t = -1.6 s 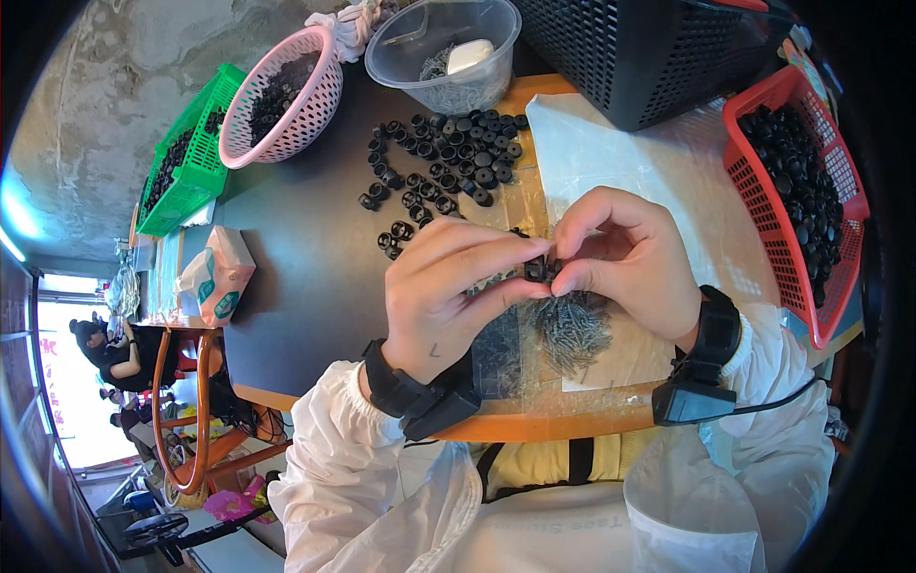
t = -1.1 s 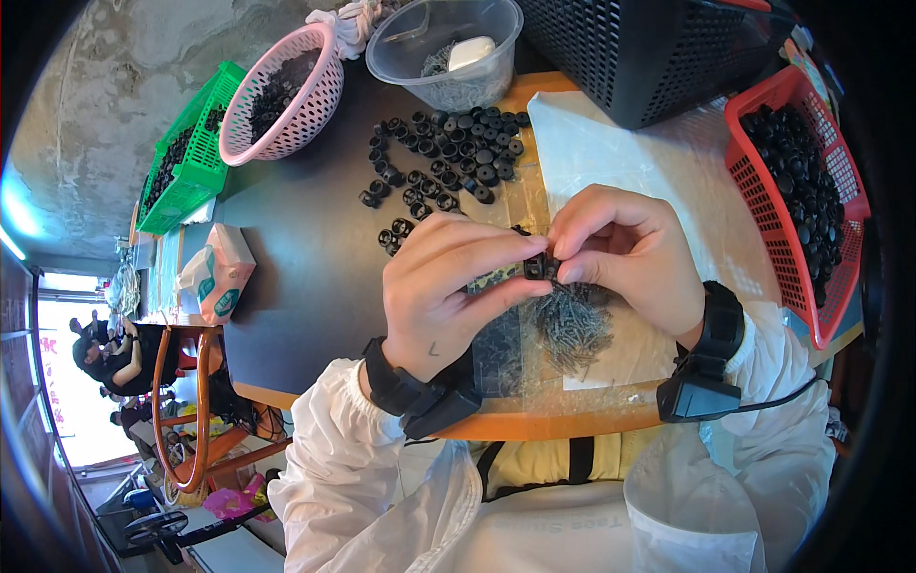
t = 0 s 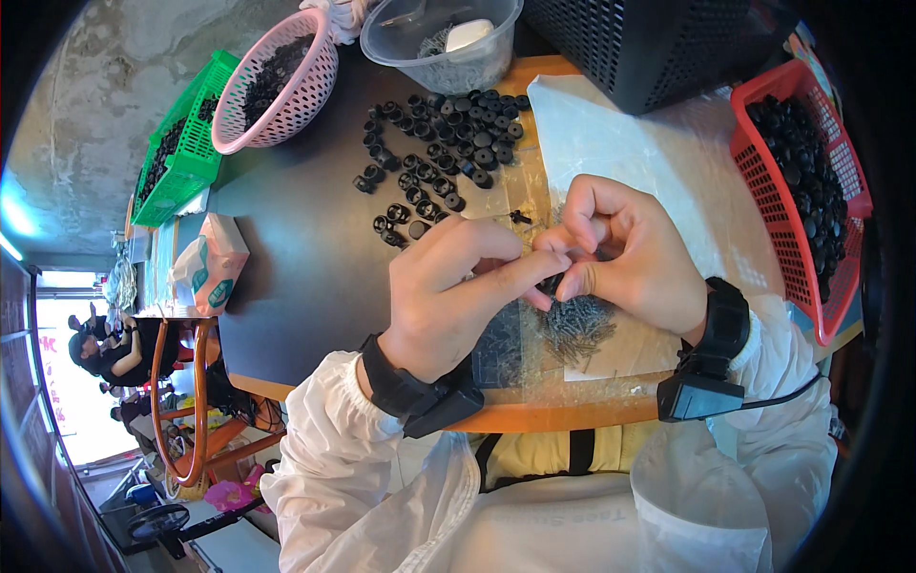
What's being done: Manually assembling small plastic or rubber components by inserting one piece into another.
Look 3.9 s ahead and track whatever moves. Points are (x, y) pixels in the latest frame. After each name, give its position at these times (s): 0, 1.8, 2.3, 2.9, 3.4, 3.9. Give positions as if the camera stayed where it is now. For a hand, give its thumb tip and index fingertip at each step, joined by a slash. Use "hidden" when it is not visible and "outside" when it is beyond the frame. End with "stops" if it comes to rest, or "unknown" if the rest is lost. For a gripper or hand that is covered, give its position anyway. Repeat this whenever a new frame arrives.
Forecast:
black plastic wheel: hidden (561, 174) (564, 215) (550, 241) (560, 218) (576, 192)
small black plastic connector: hidden hidden (523, 221) (543, 243) hidden hidden
left hand: (541, 282)/(530, 269) (519, 287)/(518, 270) (509, 258)/(524, 234) (532, 251)/(542, 224) (495, 214)/(503, 164) (452, 206)/(441, 185)
right hand: (552, 297)/(587, 250) (572, 189)/(564, 170) (569, 238)/(567, 201) (555, 259)/(550, 224) (567, 240)/(564, 200) (580, 216)/(578, 179)

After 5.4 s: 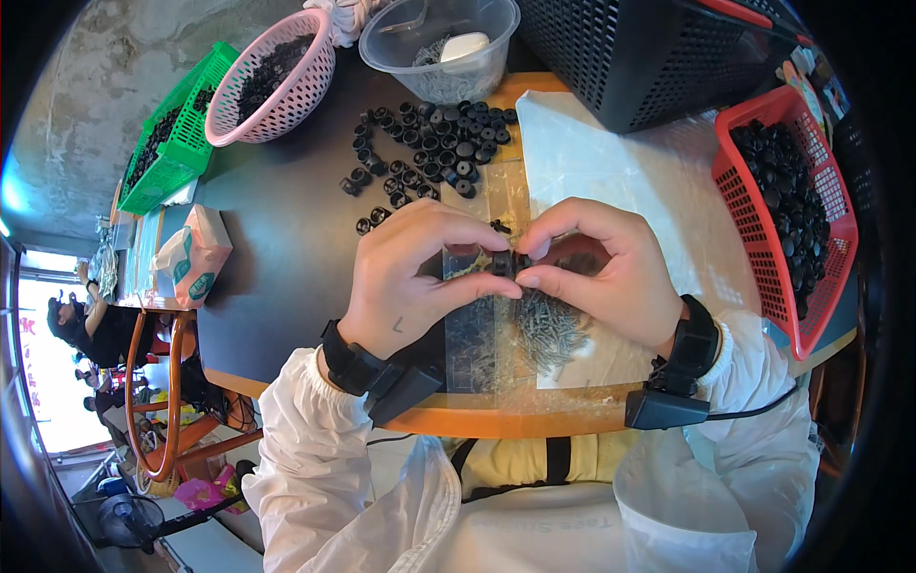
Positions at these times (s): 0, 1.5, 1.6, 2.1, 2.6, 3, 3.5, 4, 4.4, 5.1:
black plastic wheel: (521, 264) (531, 272) (533, 276) (540, 314) (533, 310) (530, 286) (530, 277) (529, 284) (545, 310) (530, 285)
black plastic wheel: (502, 264) (514, 271) (519, 274) (529, 319) (519, 306) (515, 286) (513, 278) (514, 285) (529, 311) (517, 285)
left hand: (507, 293)/(487, 243) (522, 307)/(507, 249) (523, 311)/(510, 251) (517, 343)/(537, 295) (524, 351)/(530, 283) (514, 318)/(518, 261) (521, 319)/(505, 254) (519, 320)/(510, 257) (520, 338)/(534, 279) (507, 299)/(520, 259)
right hand: (530, 273)/(524, 245) (535, 292)/(523, 251) (534, 284)/(531, 187) (534, 362)/(529, 268) (533, 341)/(514, 236) (532, 315)/(526, 248) (536, 295)/(539, 257) (534, 303)/(530, 259) (538, 333)/(531, 249) (531, 311)/(544, 253)

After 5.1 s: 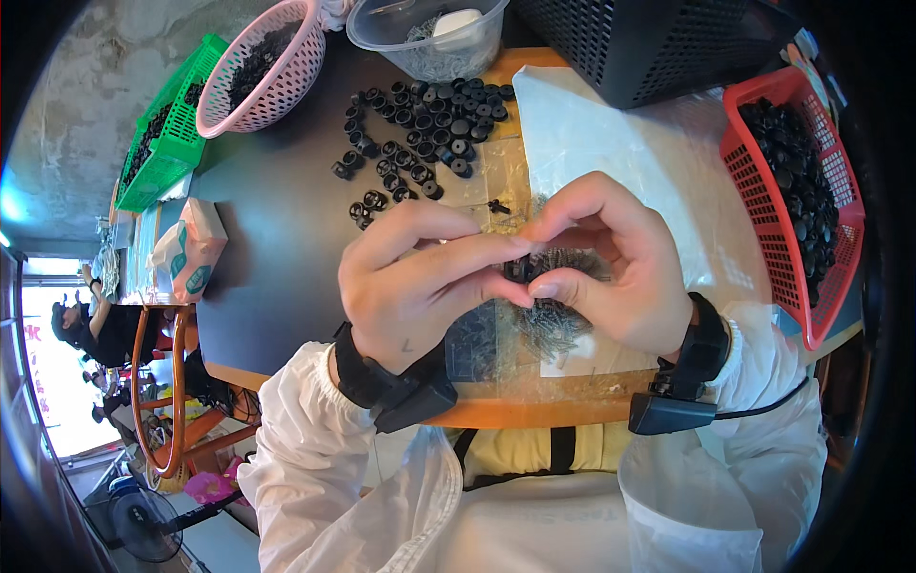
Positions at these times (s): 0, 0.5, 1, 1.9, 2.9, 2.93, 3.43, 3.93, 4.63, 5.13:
left hand: (507, 283)/(519, 240) (507, 276)/(513, 235) (506, 286)/(513, 248) (515, 292)/(503, 243) (520, 298)/(507, 236) (520, 298)/(506, 235) (517, 294)/(503, 233) (513, 287)/(509, 235) (511, 283)/(504, 229) (516, 280)/(510, 230)
right hand: (532, 295)/(546, 233) (535, 277)/(540, 247) (542, 275)/(542, 256) (544, 275)/(546, 250) (546, 270)/(542, 242) (545, 270)/(542, 241) (546, 267)/(540, 236) (542, 295)/(535, 260) (545, 284)/(531, 249) (544, 279)/(557, 192)

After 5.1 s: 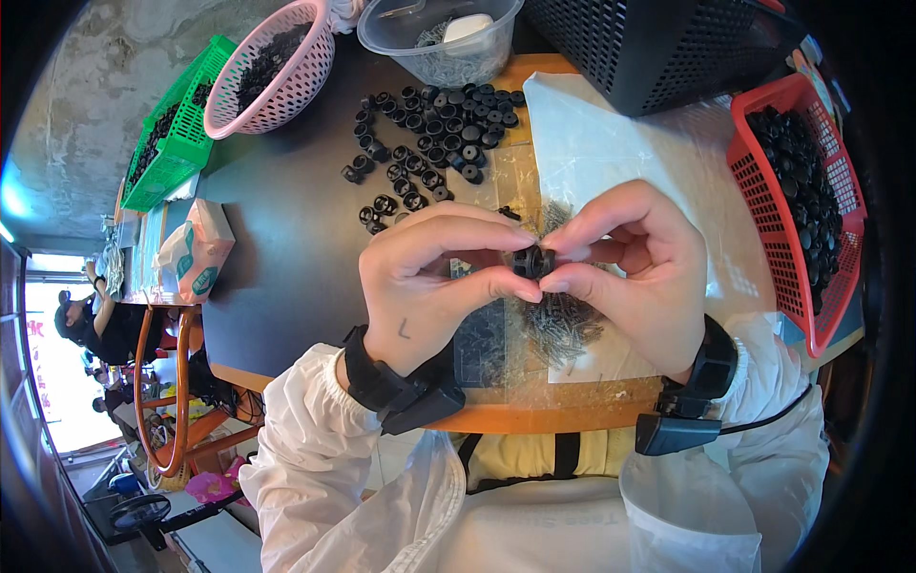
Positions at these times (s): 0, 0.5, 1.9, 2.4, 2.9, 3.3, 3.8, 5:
black plastic wheel: (545, 262) (543, 259) (552, 294) (554, 316) (544, 301) hidden hidden hidden
black plastic wheel: (525, 262) (523, 261) (536, 288) (544, 322) hidden hidden hidden hidden
left hand: (526, 286)/(520, 238) (530, 300)/(512, 238) (540, 318)/(533, 253) (530, 324)/(554, 303) (524, 327)/(526, 270) (499, 226)/(504, 211) (491, 219)/(497, 209) (505, 243)/(498, 210)
right hand: (553, 286)/(567, 200) (554, 277)/(550, 246) (548, 317)/(548, 213) (541, 356)/(586, 280) (567, 323)/(568, 260) (824, 163)/(826, 134) (520, 120)/(518, 100) (557, 228)/(546, 185)

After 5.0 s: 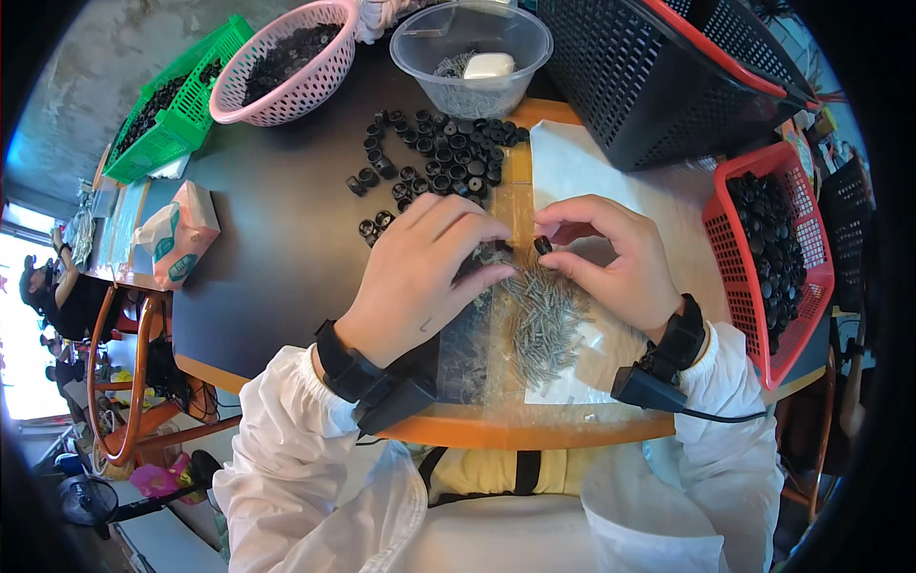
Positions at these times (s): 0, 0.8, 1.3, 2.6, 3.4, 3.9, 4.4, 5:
black plastic wheel: (542, 245) (489, 216) (504, 233) (513, 261) (504, 261) (505, 263) (498, 256) (491, 226)
small metal pin: hidden hidden (540, 240) (527, 263) (523, 263) hidden hidden hidden
left hand: (497, 271)/(496, 241) (486, 239)/(485, 204) (500, 252)/(503, 217) (505, 279)/(509, 249) (505, 279)/(502, 250) (513, 275)/(508, 251) (507, 273)/(504, 251) (499, 249)/(494, 215)
right hand: (546, 264)/(543, 224) (560, 253)/(557, 237) (562, 243)/(558, 232) (538, 263)/(529, 252) (540, 276)/(539, 258) (535, 288)/(541, 269) (573, 240)/(557, 216) (552, 232)/(537, 211)

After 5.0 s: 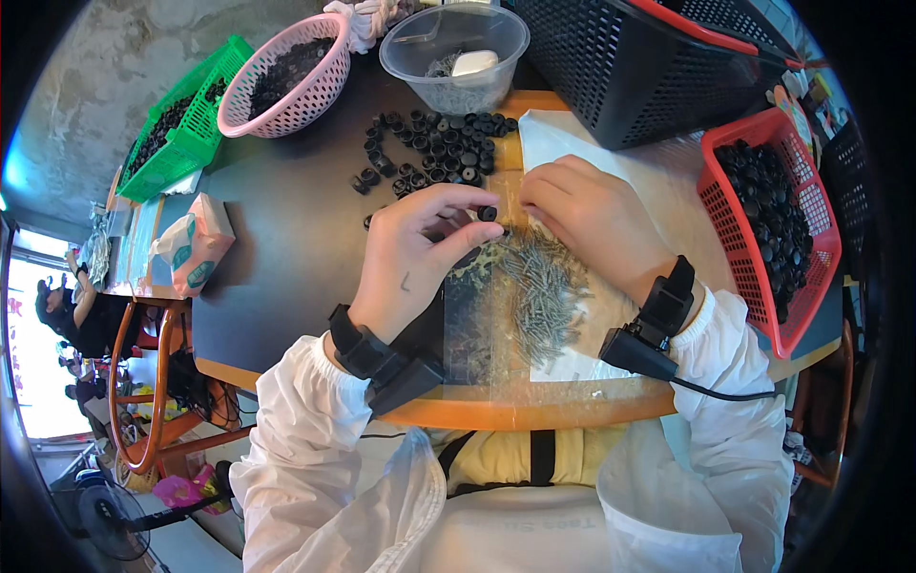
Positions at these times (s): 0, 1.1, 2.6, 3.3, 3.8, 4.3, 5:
black plastic wheel: (487, 213) hidden (528, 247) (530, 250) (539, 255) (537, 256) (537, 290)
black plastic wheel: hidden hidden (512, 247) (514, 252) (523, 255) (520, 255) (525, 293)
left hand: (496, 234)/(488, 203) (500, 254)/(497, 233) (504, 271)/(509, 226) (504, 275)/(510, 226) (519, 284)/(522, 233) (515, 279)/(512, 234) (517, 294)/(539, 267)
right hand: (548, 216)/(531, 196) (527, 264)/(516, 230) (525, 264)/(539, 239) (526, 267)/(538, 239) (532, 269)/(551, 230) (538, 277)/(546, 240) (540, 313)/(534, 226)

